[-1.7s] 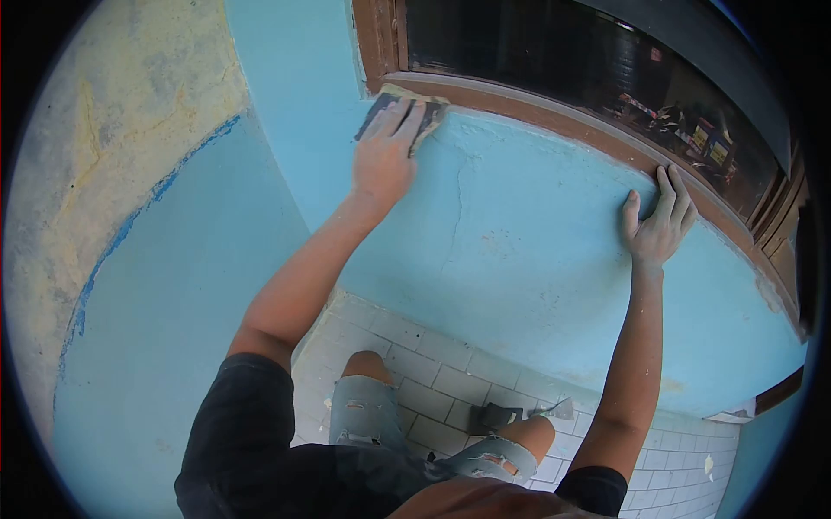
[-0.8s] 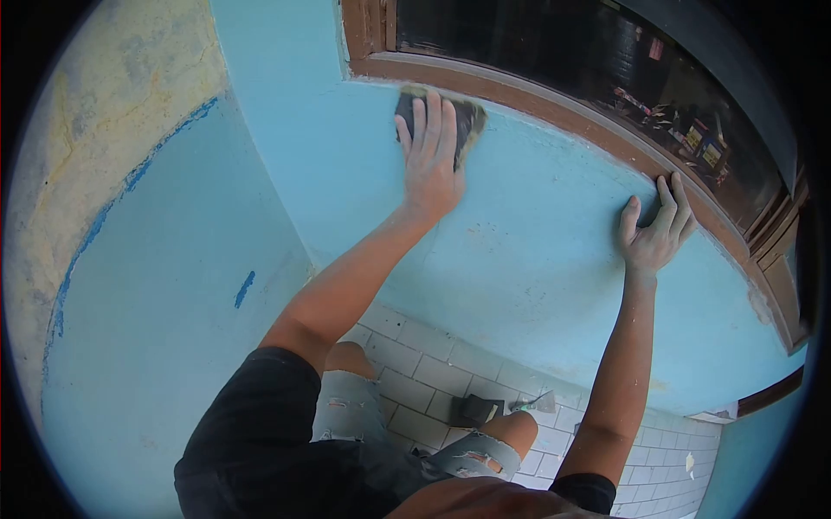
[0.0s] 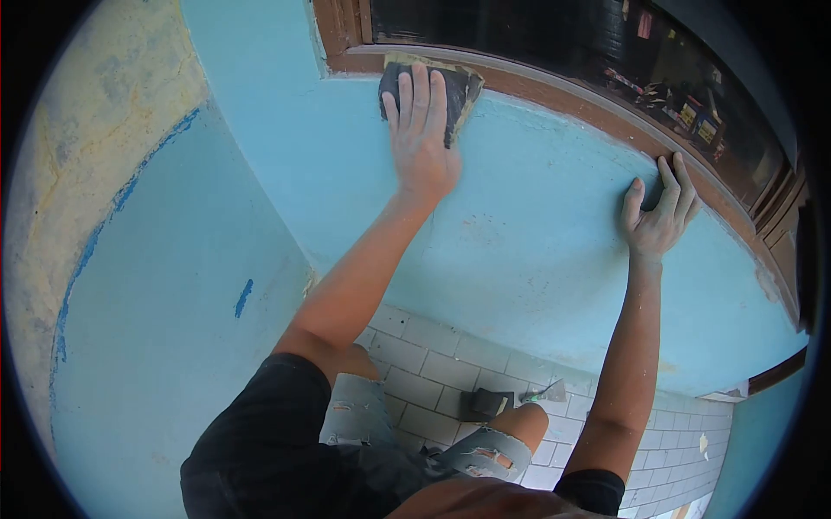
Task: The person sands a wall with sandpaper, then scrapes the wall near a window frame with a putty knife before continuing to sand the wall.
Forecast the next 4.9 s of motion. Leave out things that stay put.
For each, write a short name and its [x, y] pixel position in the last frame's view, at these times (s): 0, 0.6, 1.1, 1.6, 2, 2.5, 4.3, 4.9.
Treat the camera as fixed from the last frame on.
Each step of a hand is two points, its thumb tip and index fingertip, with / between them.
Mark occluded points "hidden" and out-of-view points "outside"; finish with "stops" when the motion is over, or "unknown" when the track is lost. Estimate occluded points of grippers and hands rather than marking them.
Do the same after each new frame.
dark folded sandpaper: [430, 96] [440, 134] [426, 106] [473, 189] [492, 190] [514, 147] [580, 184] [584, 200]
left hand: [437, 127]/[432, 74] [452, 158]/[448, 113] [450, 140]/[435, 90] [472, 204]/[472, 162] [482, 216]/[506, 181] [512, 183]/[545, 142] unknown
right hand: [641, 175]/[661, 156] [644, 175]/[663, 157] [643, 179]/[663, 159] [644, 178]/[663, 160] [645, 180]/[663, 162] [644, 180]/[664, 163] [593, 192]/[611, 181] unknown

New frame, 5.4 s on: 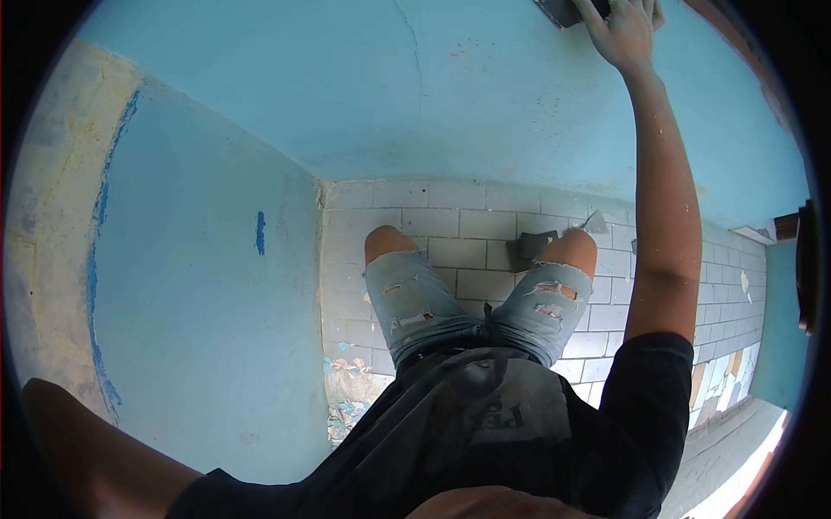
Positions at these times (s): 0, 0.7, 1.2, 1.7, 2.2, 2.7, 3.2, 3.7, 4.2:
dark folded sandpaper: [569, 9] [481, 31] [278, 85] [292, 15] outside [396, 14] [345, 1] outside [402, 23]
right hand: outside [499, 33]/[490, 29] outside outside outside outside outside outside outside

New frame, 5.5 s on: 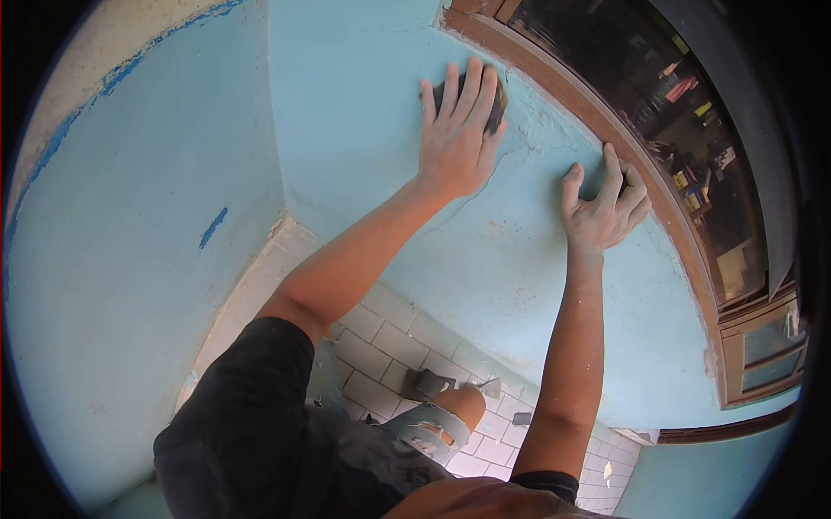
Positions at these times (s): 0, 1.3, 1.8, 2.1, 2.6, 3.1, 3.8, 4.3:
dark folded sandpaper: [467, 104] [473, 158] [486, 139] [489, 135] [463, 183] [459, 121] [449, 212] [447, 198]
left hand: [500, 128]/[488, 73] [489, 168]/[478, 122] [504, 164]/[505, 114] [502, 159]/[501, 107] [471, 199]/[483, 160] [495, 140]/[461, 95] [473, 229]/[464, 186] [471, 220]/[453, 180]

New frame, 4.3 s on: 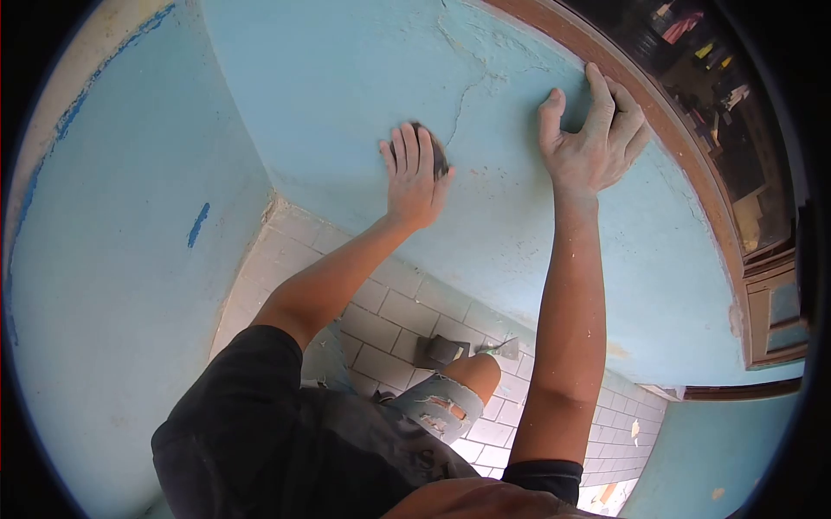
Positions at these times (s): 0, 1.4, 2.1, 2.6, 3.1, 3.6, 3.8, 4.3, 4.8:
dark folded sandpaper: [419, 152] [416, 244] [394, 169] [386, 194] [355, 181] [327, 170] [364, 183] [401, 179] [409, 169]
left hand: [450, 171]/[423, 131] [403, 218]/[407, 215] [173, 195]/[189, 158] unknown
right hand: [564, 87]/[591, 68] [451, 251]/[418, 213] [396, 165]/[430, 109] [399, 176]/[432, 147] unknown

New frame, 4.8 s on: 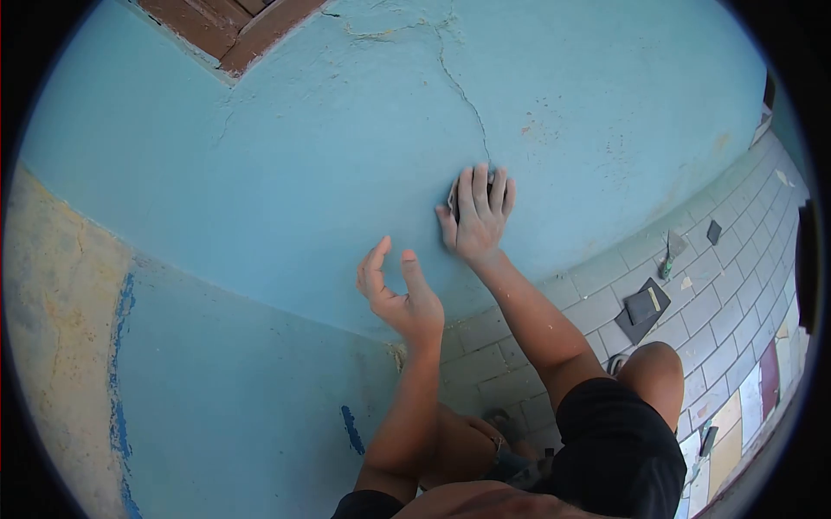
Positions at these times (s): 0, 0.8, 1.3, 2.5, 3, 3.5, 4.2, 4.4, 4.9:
dark folded sandpaper: [473, 196] [468, 185] [475, 184] [550, 3] [489, 30] [476, 139] [482, 211] [478, 128] [485, 133]
left hand: [407, 252]/[388, 240] [418, 280]/[402, 269] [455, 267]/[429, 249] [463, 253]/[437, 231] [493, 252]/[425, 235] [466, 268]/[390, 259] [445, 271]/[391, 257] [427, 258]/[377, 248] [409, 245]/[351, 250]
right hand: [439, 208]/[463, 172] [429, 211]/[468, 156] [432, 210]/[481, 156] [458, 22]/outside [421, 81]/[476, 15] [427, 193]/[470, 130] [439, 249]/[475, 202] [431, 183]/[469, 127] [441, 185]/[470, 134]

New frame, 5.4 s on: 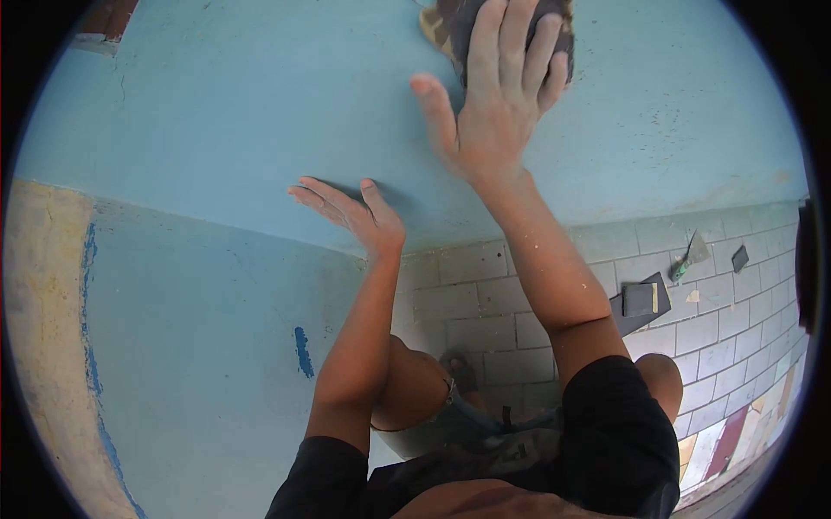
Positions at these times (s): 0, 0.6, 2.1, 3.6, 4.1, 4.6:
dark folded sandpaper: [500, 32] [476, 113] [465, 152] [454, 159] [460, 146] [470, 140]
left hand: [366, 177]/[301, 179] [340, 177]/[286, 191] [355, 179]/[295, 193] [363, 177]/[296, 192] [368, 179]/[295, 188] [373, 173]/[299, 185]
right hand: [416, 93]/[481, 29] [413, 155]/[459, 99] [417, 182]/[451, 140] [412, 184]/[433, 145] [413, 174]/[436, 134] [420, 166]/[458, 119]

